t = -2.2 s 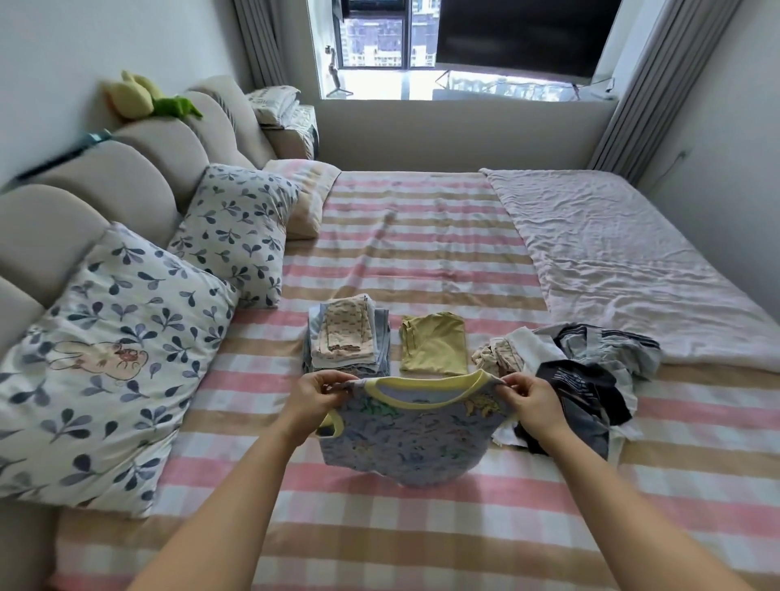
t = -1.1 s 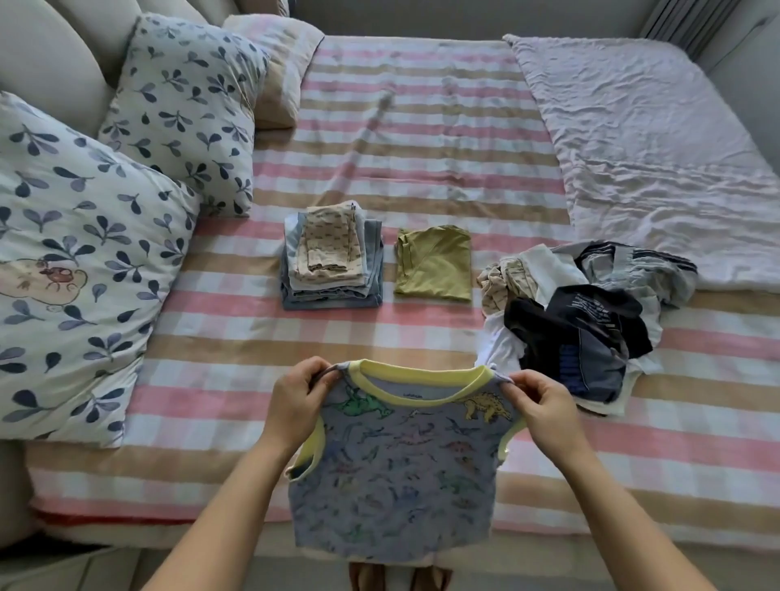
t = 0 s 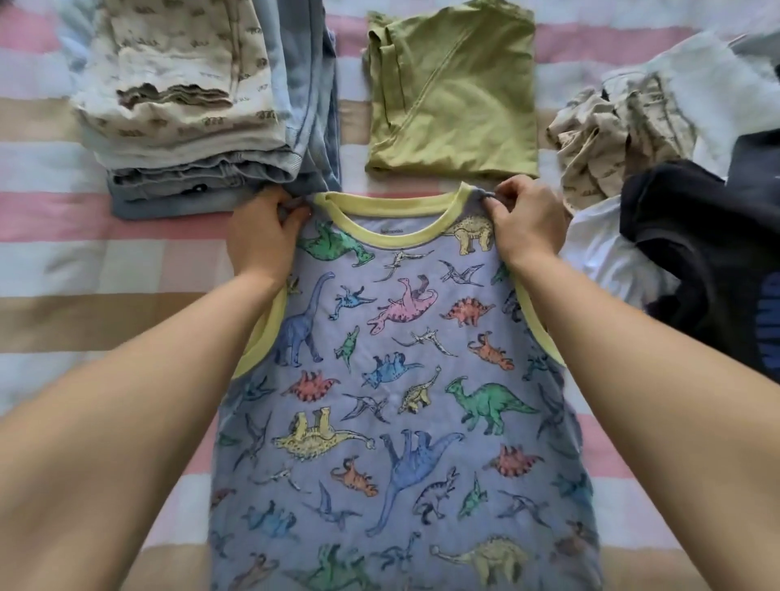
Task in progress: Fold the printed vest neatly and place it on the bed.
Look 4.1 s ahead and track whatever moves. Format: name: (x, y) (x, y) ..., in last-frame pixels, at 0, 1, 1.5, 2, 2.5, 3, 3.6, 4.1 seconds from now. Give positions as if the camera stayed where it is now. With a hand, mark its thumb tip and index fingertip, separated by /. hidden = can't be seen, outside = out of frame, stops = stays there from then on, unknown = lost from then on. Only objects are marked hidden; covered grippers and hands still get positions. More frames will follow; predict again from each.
dinosaur-print vest with yellow trim: (400, 408) (399, 390) (397, 394) (404, 368) (397, 298) (395, 298) (393, 308) (401, 424)
left hand: (302, 203)/(288, 204) outside/(332, 581) outside/(292, 583) (222, 418)/(218, 415) (251, 216)/(235, 206) (238, 328)/(228, 328) (224, 383)/(215, 380) (217, 510)/(196, 506)
right hand: (488, 191)/(495, 186) outside/(512, 573) (549, 580)/(538, 560) (613, 393)/(619, 399) (546, 197)/(547, 208) (546, 324)/(566, 305) (572, 378)/(583, 384) (579, 524)/(594, 531)

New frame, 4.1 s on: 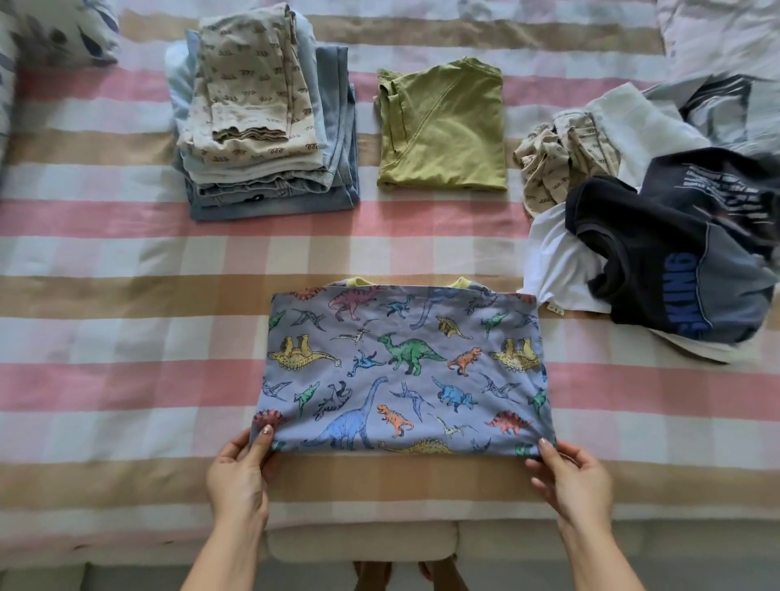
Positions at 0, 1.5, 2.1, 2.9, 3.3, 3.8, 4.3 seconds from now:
dinosaur-print vest with yellow trim: (405, 369) (383, 353) (333, 366) (341, 359) (418, 232) (450, 58) (444, 104)
left hand: (267, 433)/(254, 425) (465, 296)/(469, 283) (284, 317)/(274, 301) (307, 367)/(303, 365) (380, 203)/(372, 194) (421, 62)/(407, 52) (411, 132)/(400, 123)
right hand: (540, 443)/(548, 444) (464, 458)/(474, 454) (268, 447)/(255, 444) (389, 367)/(384, 377) (475, 208)/(467, 219) (503, 50)/(496, 54) (495, 139)/(490, 146)

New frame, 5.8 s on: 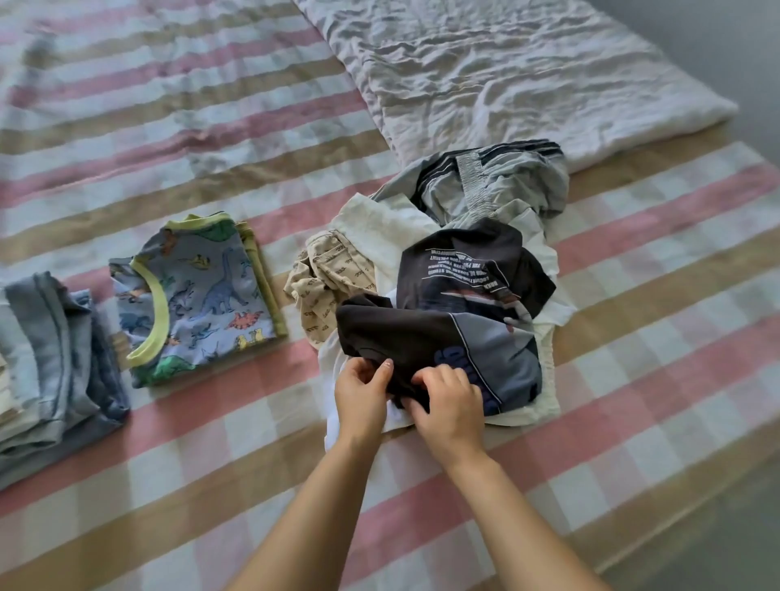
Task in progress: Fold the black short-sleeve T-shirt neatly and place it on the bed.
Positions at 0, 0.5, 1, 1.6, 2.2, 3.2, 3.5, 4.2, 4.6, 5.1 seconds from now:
black short-sleeve graphic T-shirt: (457, 319) (372, 406) (290, 542) (306, 513) (244, 588) hidden hidden outside (256, 584) (246, 585)
left hand: (386, 363)/(386, 368) (190, 523)/(190, 516) outside outside outside unknown
right hand: (404, 395)/(415, 376) outside outside outside (83, 546)/(67, 550) unknown

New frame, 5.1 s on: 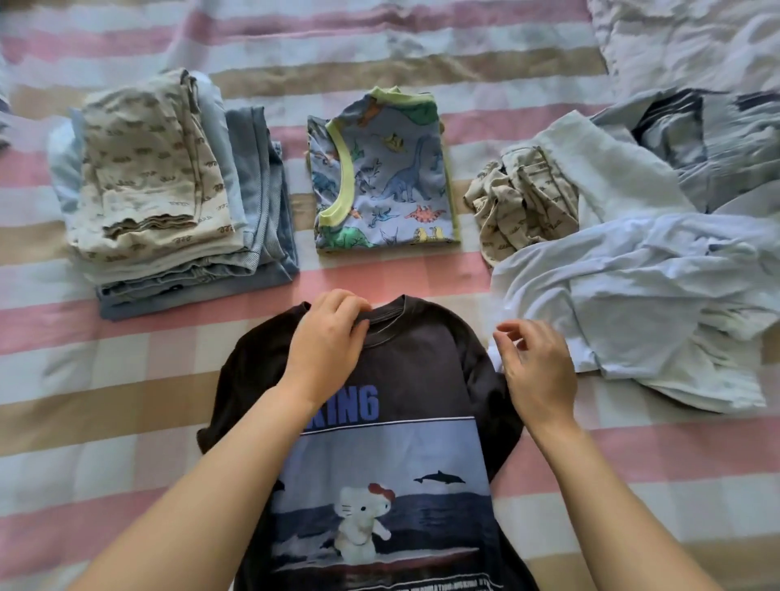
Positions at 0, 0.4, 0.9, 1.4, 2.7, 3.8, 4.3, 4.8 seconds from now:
black short-sleeve graphic T-shirt: (378, 463) (401, 475) (419, 463) (413, 462) (339, 487) (367, 503) (372, 511) (378, 490)
left hand: (358, 322)/(361, 311) (459, 346)/(483, 340) (463, 314)/(463, 315) (463, 324)/(461, 301) (94, 425)/(93, 431) (221, 559)/(227, 577) (239, 546)/(234, 530) (467, 379)/(473, 371)
right hand: (496, 332)/(497, 332) (521, 394)/(531, 382) (594, 359)/(596, 362) (582, 347)/(592, 332) (232, 403)/(228, 376) (522, 551)/(526, 573) (553, 522)/(548, 511) (566, 398)/(586, 390)

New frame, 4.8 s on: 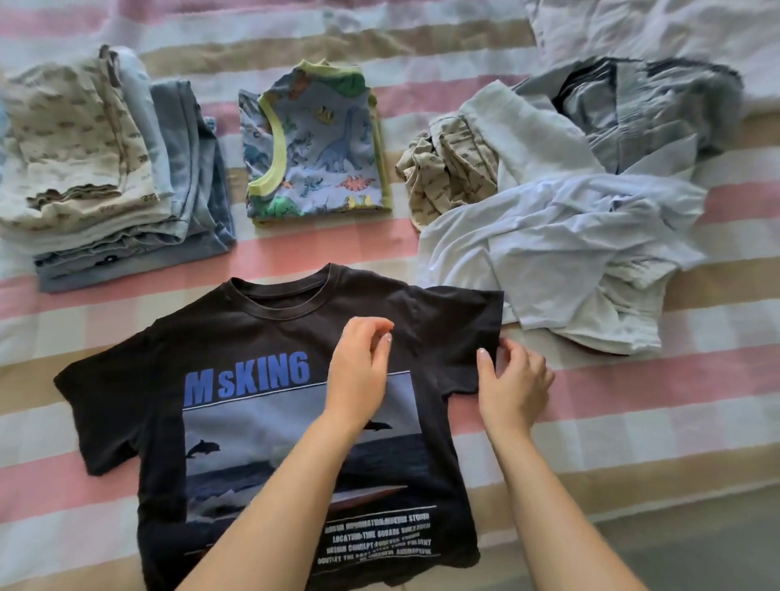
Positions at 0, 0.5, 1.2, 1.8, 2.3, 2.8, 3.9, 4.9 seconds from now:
black short-sleeve graphic T-shirt: (299, 433) (330, 411) (312, 418) (284, 411) (256, 438) (264, 429) (282, 433) (299, 422)
left hand: (384, 332)/(392, 325) (438, 292)/(431, 287) (388, 284)/(395, 298) (407, 341)/(406, 295) (195, 365)/(196, 343) (101, 433)/(71, 432) (204, 415)/(211, 396) (200, 312)/(191, 312)
right hand: (484, 348)/(506, 342) (490, 332)/(499, 342) (406, 396)/(401, 371) (391, 389)/(419, 356) (268, 386)/(259, 364) (96, 375)/(87, 348) (262, 350)/(234, 341) (380, 277)/(397, 276)

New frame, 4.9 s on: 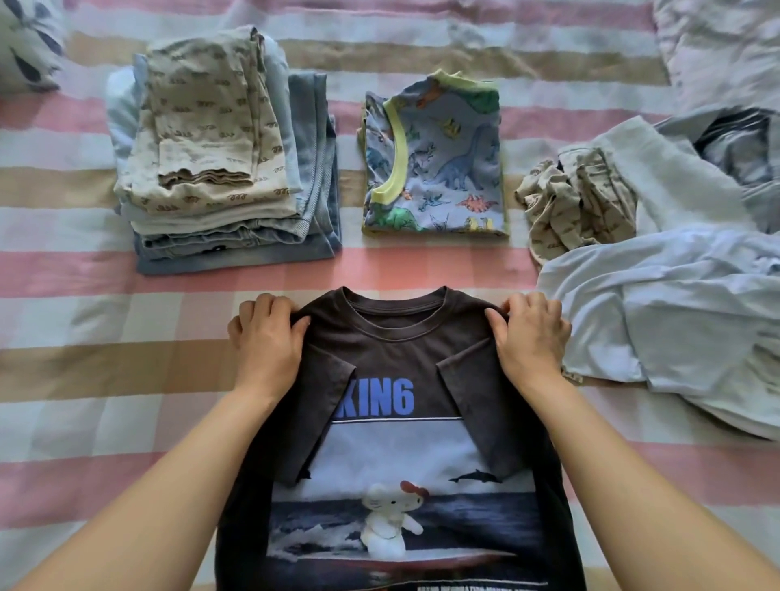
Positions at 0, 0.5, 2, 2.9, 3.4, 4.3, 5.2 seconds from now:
black short-sleeve graphic T-shirt: (396, 457) (397, 421) (394, 421) (395, 423) (398, 387) (394, 352) (406, 495)
left hand: (299, 317)/(288, 316) (292, 269)/(280, 265) outside (199, 550)/(195, 547) (221, 349)/(222, 351) (232, 407)/(229, 398) outside
right hand: (492, 307)/(507, 308) (487, 256)/(500, 255) outside (611, 568)/(610, 539) (580, 341)/(576, 345) (548, 404)/(552, 393) (601, 588)/outside

